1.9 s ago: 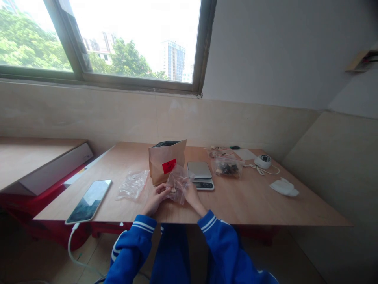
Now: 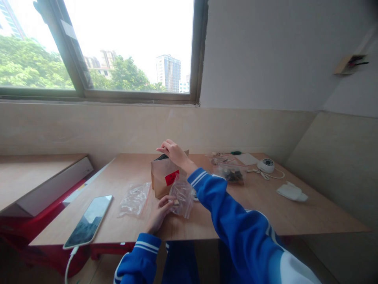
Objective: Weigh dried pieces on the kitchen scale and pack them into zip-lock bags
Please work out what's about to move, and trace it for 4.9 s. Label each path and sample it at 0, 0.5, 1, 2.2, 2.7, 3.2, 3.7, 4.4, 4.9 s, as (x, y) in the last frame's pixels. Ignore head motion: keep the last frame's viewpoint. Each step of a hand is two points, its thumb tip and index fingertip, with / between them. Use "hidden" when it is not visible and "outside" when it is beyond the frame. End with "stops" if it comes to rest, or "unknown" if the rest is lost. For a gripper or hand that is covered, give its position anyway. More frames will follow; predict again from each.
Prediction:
left hand: (174, 201)/(175, 199) (174, 201)/(175, 199) (174, 203)/(176, 196) (175, 204)/(175, 202) (176, 204)/(175, 201) (176, 204)/(174, 202) (177, 205)/(171, 206) (177, 205)/(172, 206) unknown
right hand: (157, 148)/(161, 153) (163, 154)/(160, 160) (206, 177)/(203, 175) (180, 214)/(179, 204) (187, 202)/(186, 197) (186, 207)/(185, 205) (180, 203)/(183, 202) (206, 197)/(207, 196) (166, 153)/(166, 153)

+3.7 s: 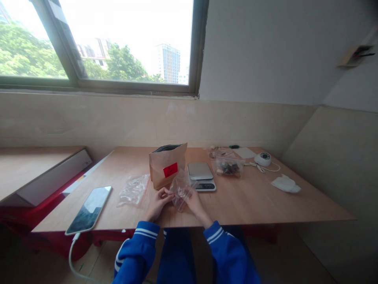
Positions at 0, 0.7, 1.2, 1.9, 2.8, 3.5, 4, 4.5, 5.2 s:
clear zip-lock bag: (181, 190) (181, 190) (182, 189) (183, 189) (166, 205) (136, 190) (133, 191) stops
clear zip-lock bag: (228, 167) (228, 167) (228, 167) (228, 167) (228, 167) (229, 169) (232, 190) (218, 191) (224, 200)
right hand: (177, 194)/(181, 193) (202, 188)/(204, 187) (164, 145)/(164, 145) (192, 180)/(198, 175) (199, 183)/(196, 183) (236, 168)/(234, 169) (236, 186)/(232, 188) (220, 194)/(217, 201) (218, 200)/(217, 208)

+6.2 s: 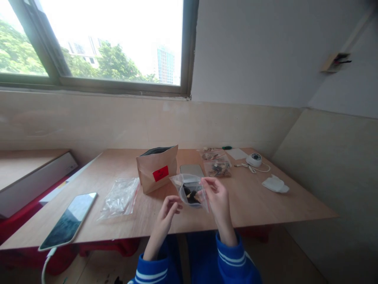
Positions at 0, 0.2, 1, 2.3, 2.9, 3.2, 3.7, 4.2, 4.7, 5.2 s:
clear zip-lock bag: (191, 192) (183, 192) (173, 192) (169, 191) (167, 192) (167, 194) (164, 195) (167, 193) (162, 187) (165, 185)
brown and black dried pieces: hidden hidden hidden hidden hidden hidden hidden hidden (178, 179) (175, 151)
left hand: (177, 202)/(180, 203) (180, 202)/(177, 191) (173, 198)/(170, 189) (173, 199)/(173, 194) (172, 199)/(172, 193) (175, 201)/(172, 193) (169, 200)/(166, 193) (172, 198)/(172, 194) (170, 198)/(169, 194) (170, 199)/(169, 196)
right hand: (202, 179)/(202, 181) (192, 176)/(192, 178) (173, 200)/(161, 189) (172, 152)/(168, 147) (161, 156)/(155, 154) (176, 170)/(168, 175) (174, 193)/(167, 192) (171, 192)/(170, 188) (172, 184)/(173, 178) (176, 151)/(176, 144)

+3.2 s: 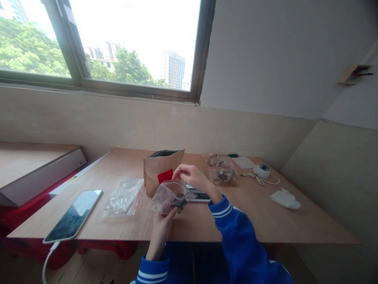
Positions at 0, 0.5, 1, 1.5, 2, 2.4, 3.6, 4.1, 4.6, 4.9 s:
clear zip-lock bag: (171, 198) (168, 199) (171, 197) (167, 191) (170, 189) (170, 190) (176, 194) (178, 193) (169, 189) (154, 189)
brown and black dried pieces: hidden hidden hidden (182, 183) (182, 155) hidden hidden hidden hidden hidden
dark brown dried slices: hidden hidden hidden hidden hidden hidden hidden (181, 194) (195, 174) (177, 146)
left hand: (178, 206)/(175, 197) (172, 204)/(169, 196) (175, 203)/(176, 198) (173, 202)/(173, 198) (173, 204)/(172, 200) (171, 204)/(171, 199) (172, 205)/(169, 204) (169, 203)/(169, 203) (154, 201)/(154, 202) (139, 204)/(139, 205)
right hand: (181, 174)/(173, 178) (178, 198)/(171, 196) (175, 197)/(174, 192) (177, 188)/(178, 182) (183, 155)/(183, 148) (165, 153)/(159, 148) (173, 201)/(173, 191) (175, 198)/(173, 195) (189, 175)/(189, 173) (172, 148)/(173, 149)

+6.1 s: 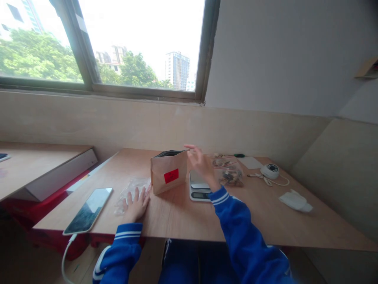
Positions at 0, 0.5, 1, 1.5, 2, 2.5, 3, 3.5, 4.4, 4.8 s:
clear zip-lock bag: (230, 176) (231, 174) (210, 212) (188, 202) (183, 201) (207, 201) (191, 201) (186, 192) (173, 190) (175, 190)
left hand: (146, 196)/(143, 189) (145, 195)/(145, 188) (198, 206)/(199, 200) (192, 206)/(188, 214) (192, 205)/(186, 215) (187, 209)/(190, 213) (191, 210)/(188, 198) (185, 202)/(178, 190) (175, 201)/(170, 193) (178, 202)/(171, 192)
right hand: (190, 153)/(186, 148) (224, 182)/(224, 181) (219, 192)/(215, 196) (203, 197)/(203, 196) (190, 206)/(189, 213) (223, 195)/(220, 197) (212, 197)/(213, 194) (189, 197)/(183, 197) (179, 148)/(180, 138) (171, 156)/(163, 155)

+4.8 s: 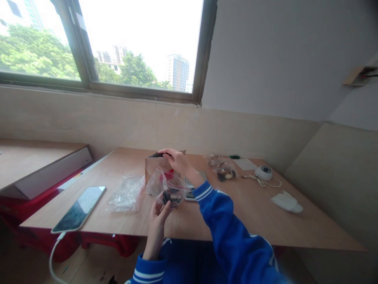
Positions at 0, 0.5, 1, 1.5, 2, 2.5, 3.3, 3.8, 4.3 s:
dark dried pieces: hidden hidden hidden hidden hidden hidden hidden (177, 179) (171, 150)
left hand: (170, 201)/(165, 192) (173, 202)/(166, 189) (171, 202)/(166, 191) (166, 200)/(159, 190) (166, 200)/(159, 189) (167, 201)/(163, 192) (166, 202)/(166, 198) (161, 201)/(160, 202) (162, 200)/(157, 198)
right hand: (165, 155)/(158, 154) (180, 184)/(173, 185) (176, 197)/(173, 198) (176, 152)/(175, 147) (172, 157)/(165, 155) (176, 192)/(172, 193) (169, 195)/(165, 196) (176, 177)/(173, 178) (170, 147)/(168, 149)

